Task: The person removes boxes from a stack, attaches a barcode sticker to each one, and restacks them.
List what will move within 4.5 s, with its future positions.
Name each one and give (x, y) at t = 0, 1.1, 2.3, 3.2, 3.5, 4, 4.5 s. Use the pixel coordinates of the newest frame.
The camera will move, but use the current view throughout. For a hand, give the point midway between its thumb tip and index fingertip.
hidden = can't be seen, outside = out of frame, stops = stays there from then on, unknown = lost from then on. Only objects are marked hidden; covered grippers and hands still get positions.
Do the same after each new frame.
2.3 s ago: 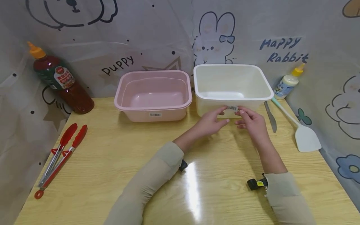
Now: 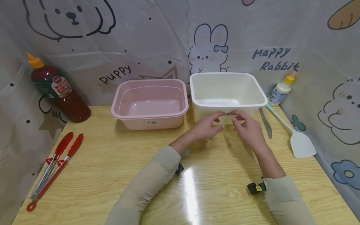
left hand: (224, 119) (223, 121) (223, 121) (220, 120) (223, 122) (216, 122) (186, 113)

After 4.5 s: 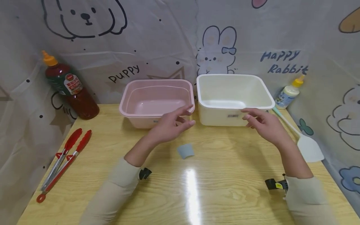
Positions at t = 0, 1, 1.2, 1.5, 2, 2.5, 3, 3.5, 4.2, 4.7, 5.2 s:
white plastic box: (234, 100) (234, 100) (234, 100) (234, 101) (233, 101) (238, 97) hidden hidden (189, 78) (185, 87) (182, 90)
pink plastic box: (157, 103) (157, 103) (157, 103) (158, 104) (159, 104) (159, 104) (168, 104) (177, 108) (184, 118) stops
left hand: (193, 113) (129, 101) (131, 102) (132, 103) (133, 103) (134, 103) (143, 104) (154, 103) (159, 103) stops
right hand: (241, 113) (266, 88) (264, 91) (261, 93) (264, 95) (266, 92) unknown

